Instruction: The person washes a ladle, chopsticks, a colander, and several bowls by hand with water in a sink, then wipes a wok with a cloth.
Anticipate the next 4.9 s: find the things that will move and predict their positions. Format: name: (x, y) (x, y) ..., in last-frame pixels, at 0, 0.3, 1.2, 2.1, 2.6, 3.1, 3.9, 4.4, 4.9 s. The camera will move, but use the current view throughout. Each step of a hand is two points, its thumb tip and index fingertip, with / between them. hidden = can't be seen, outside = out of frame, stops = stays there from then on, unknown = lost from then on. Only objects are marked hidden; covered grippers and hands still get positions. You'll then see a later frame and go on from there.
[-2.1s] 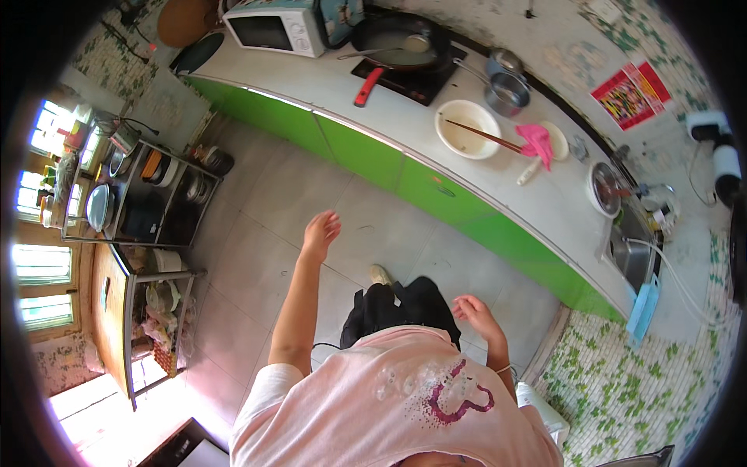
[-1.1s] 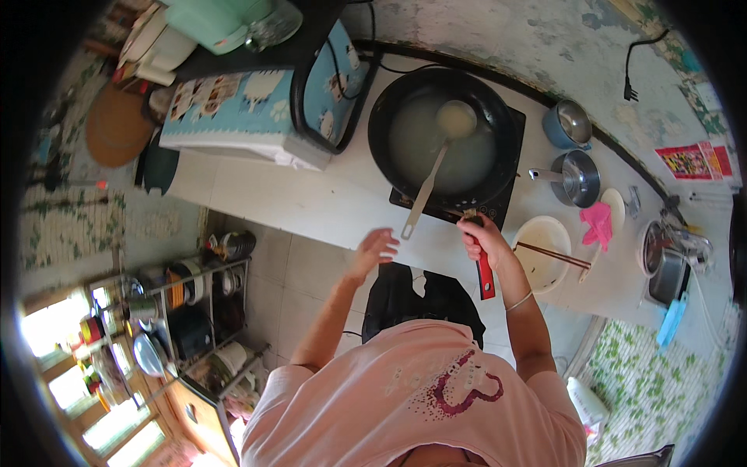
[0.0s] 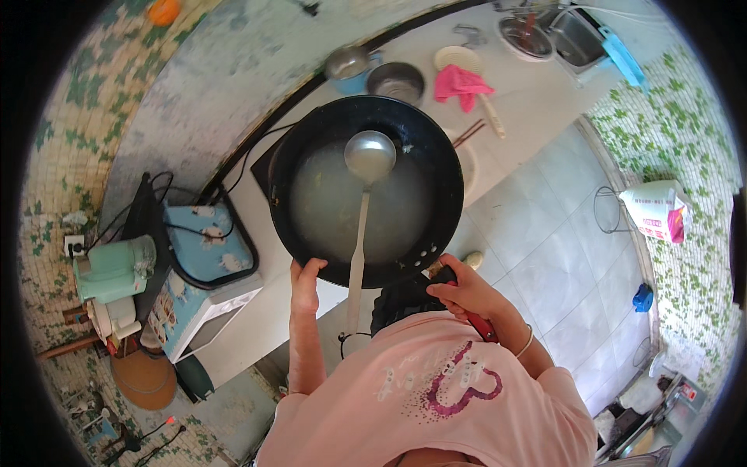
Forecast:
black wok with red handle: (366, 191) (497, 163) (597, 72) (565, 47) stops
steel ladle: (363, 210) (363, 210) (363, 210) (363, 210) (363, 210) (363, 210) (559, 57) (581, 50) (580, 46)
grey dishcloth: (469, 34) (469, 34) (469, 34) (469, 34) (469, 34) (469, 34) (553, 44) (535, 41) (534, 40)
left hand: (321, 261)/(319, 247) (441, 209)/(437, 196) (569, 82)/(564, 81) (552, 67)/(548, 68) (553, 71)/(544, 73) (544, 32)/(543, 30) (535, 24)/(527, 25) (532, 30)/(528, 28) (530, 31)/(526, 28)
right hand: (433, 291)/(432, 273) (546, 266)/(545, 251) (623, 122)/(621, 121) (599, 75)/(599, 72) (594, 64)/(593, 58) (552, 64)/(552, 68) (554, 53)/(553, 52) (584, 54)/(580, 55) (583, 49)/(579, 49)

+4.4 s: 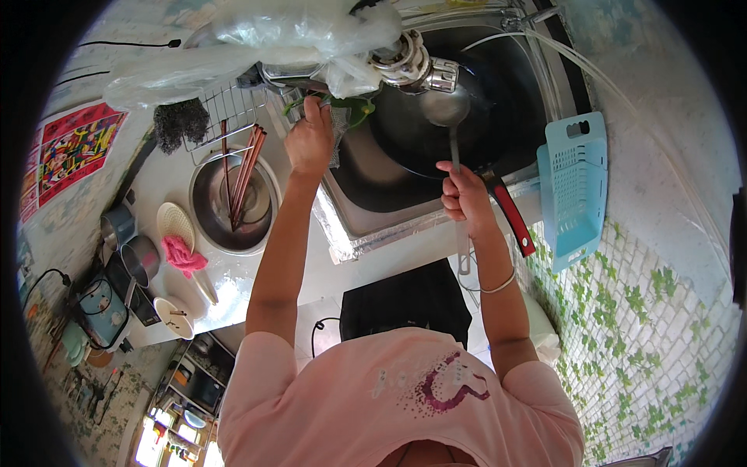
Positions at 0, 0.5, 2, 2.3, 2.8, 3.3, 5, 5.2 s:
steel ladle: (454, 158) (434, 164) (429, 175) (444, 168) (447, 161) (453, 161) (409, 171) (433, 140)
grey dishcloth: (327, 134) (331, 127) hidden (435, 138) (420, 126) (438, 127) (380, 116) (428, 157)
left hand: (326, 109)/(317, 105) (325, 109)/(316, 102) (393, 96)/(411, 85) (431, 116)/(436, 116) (409, 123)/(429, 115) (455, 127)/(462, 139) (382, 106)/(368, 99) (431, 158)/(424, 146)
right hand: (453, 169)/(440, 169) (436, 176)/(419, 174) (427, 189)/(419, 197) (439, 176)/(429, 185) (456, 189)/(456, 193) (451, 166)/(449, 185) (428, 206)/(418, 218) (454, 174)/(438, 190)

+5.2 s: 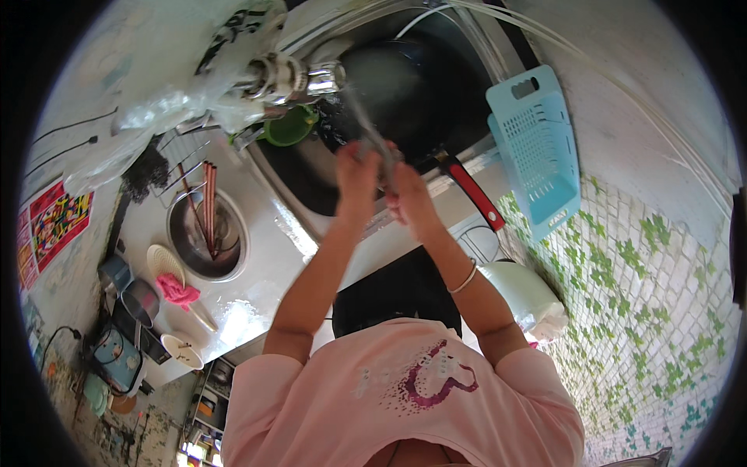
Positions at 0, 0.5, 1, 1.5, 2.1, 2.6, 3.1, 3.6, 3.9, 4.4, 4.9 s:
black wok with red handle: (391, 105) (391, 105) (391, 105) (391, 105) (391, 105) (390, 110) (381, 113) (358, 126) (349, 130) stops
steel ladle: (371, 134) (374, 143) (359, 182) (372, 172) (384, 169) (443, 138) (455, 144) (413, 163) (380, 171) (375, 175) (415, 143)
grey dishcloth: (376, 152) (377, 150) (337, 118) (341, 99) (342, 111) (346, 156) (312, 154) (287, 143) (296, 143) (315, 143) (336, 143)
left hand: (375, 153)/(368, 142) (378, 144)/(383, 139) (331, 102)/(335, 102) (349, 104)/(334, 92) (349, 105)/(356, 101) (356, 152)/(347, 154) (335, 153)/(331, 155) (299, 155)/(284, 147) (338, 137)/(343, 105) (342, 111)/(346, 98) (314, 131)/(316, 122)
right hand: (399, 162)/(388, 182) (394, 175)/(387, 202) (384, 223)/(389, 254) (398, 204)/(391, 233) (410, 205)/(408, 232) (456, 197)/(459, 213) (473, 199)/(474, 214) (432, 208)/(433, 221) (402, 206)/(401, 221) (395, 212)/(398, 230) (434, 188)/(441, 187)

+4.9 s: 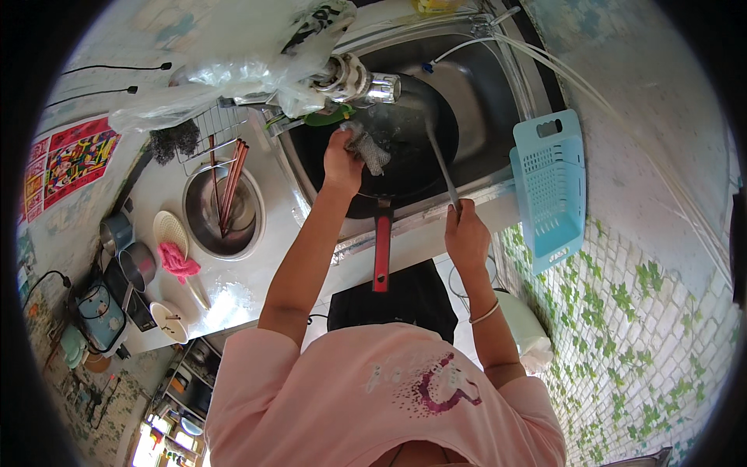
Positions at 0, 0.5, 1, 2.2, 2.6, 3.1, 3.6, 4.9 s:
steel ladle: (441, 163) (552, 211) (553, 217) (472, 144) (456, 145) (465, 149) (471, 112) (464, 124)
grey dishcloth: (368, 148) (344, 158) (358, 176) (414, 170) (420, 120) (415, 106) (416, 89) hidden
blue plastic drain basket: (550, 189) (550, 189) (550, 189) (461, 122) (461, 121) (455, 99) (462, 95) (460, 106)
left hand: (349, 132)/(352, 124) (326, 144)/(339, 139) (345, 157)/(357, 156) (428, 145)/(414, 139) (432, 127)/(414, 117) (425, 107)/(407, 104) (428, 88)/(410, 94) (416, 110)/(405, 106)
right hand: (452, 208)/(457, 208) (545, 273)/(529, 284) (554, 251)/(547, 262) (495, 190)/(495, 205) (494, 190)/(499, 201) (497, 180)/(495, 202) (516, 155)/(518, 147) (515, 172)/(500, 160)

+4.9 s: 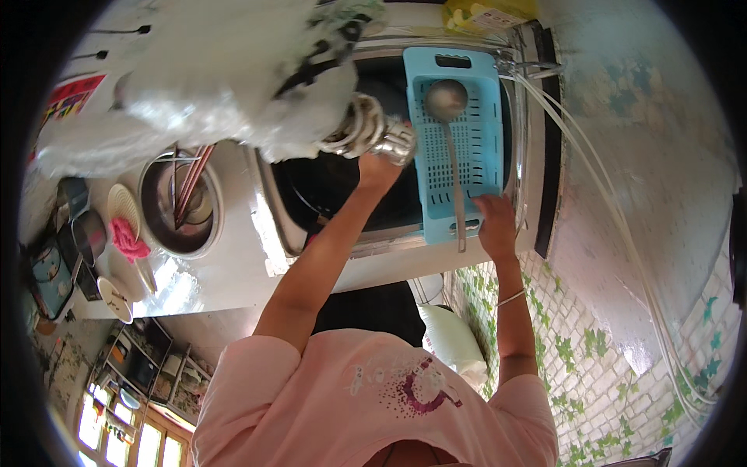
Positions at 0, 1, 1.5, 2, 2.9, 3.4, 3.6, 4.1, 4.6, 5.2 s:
grey dishcloth: hidden hidden (305, 227) (338, 181) (330, 175) (366, 158) (379, 153) (386, 164) (382, 158) (379, 152)
blue plastic drain basket: (455, 142) (453, 158) stops
bunch of brown chopsticks: (190, 183) (195, 191) (293, 271) (377, 190) (370, 146) (384, 150) (378, 166) (377, 191) (379, 198) (367, 192)
left hand: (408, 133)/(397, 124) (324, 241)/(324, 216) (298, 237)/(308, 217) (340, 175)/(345, 170) (319, 156)/(322, 149) (343, 142)/(342, 135) (369, 154)/(366, 144) (382, 151)/(382, 154) (373, 140)/(370, 145) (375, 146)/(376, 148)
right hand: (489, 216)/(478, 200) (201, 193)/(197, 190) (290, 259)/(286, 248) (369, 169)/(372, 163) (360, 159)/(371, 152) (376, 167)/(370, 173) (378, 172)/(375, 185) (377, 197)/(373, 214) (381, 209)/(380, 226) (370, 182)/(370, 197)

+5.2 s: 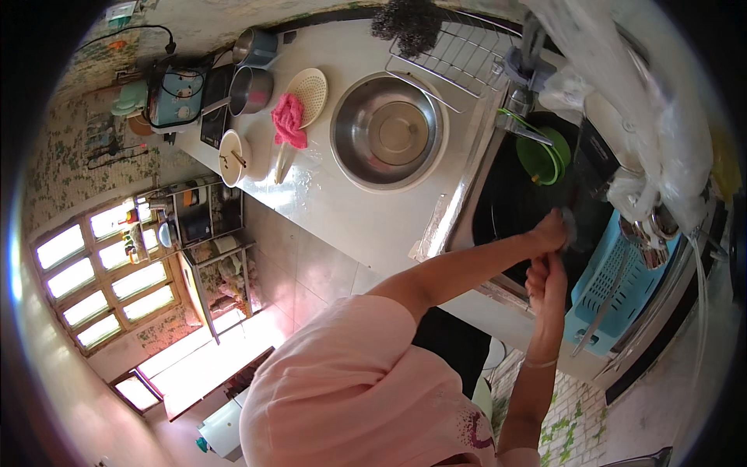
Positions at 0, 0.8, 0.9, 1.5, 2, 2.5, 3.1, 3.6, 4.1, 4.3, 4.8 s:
grey dishcloth: (566, 228) hidden hidden hidden hidden hidden hidden (583, 231) (577, 252) (572, 264) hidden
bunch of brown chopsticks: (549, 257) (569, 262) (567, 258) (566, 262) (555, 273) (572, 258) (567, 245) (576, 242) (566, 269) (568, 244) (556, 270)
pair of brown chopsticks: (238, 159) (238, 159) (238, 159) (238, 155) (527, 270) (575, 261) (571, 247) (580, 248) (572, 274) (578, 249) (566, 274)
left hand: (568, 221)/(565, 223) (423, 212)/(427, 223) (314, 171)/(322, 182) (251, 156)/(252, 160) (489, 306)/(490, 300) (564, 227)/(563, 221) (554, 200)/(554, 187) (583, 235)/(583, 229) (553, 225)/(554, 222) (571, 268)/(572, 265) (552, 200)/(554, 190)
right hand: (554, 250)/(546, 261) (559, 276)/(551, 285) (558, 276)/(550, 285) (553, 276)/(546, 284) (543, 284)/(534, 278) (560, 256)/(559, 254) (558, 248)/(556, 245) (573, 264)/(562, 276) (558, 270)/(550, 273) (560, 263)/(549, 279) (545, 296)/(533, 307)

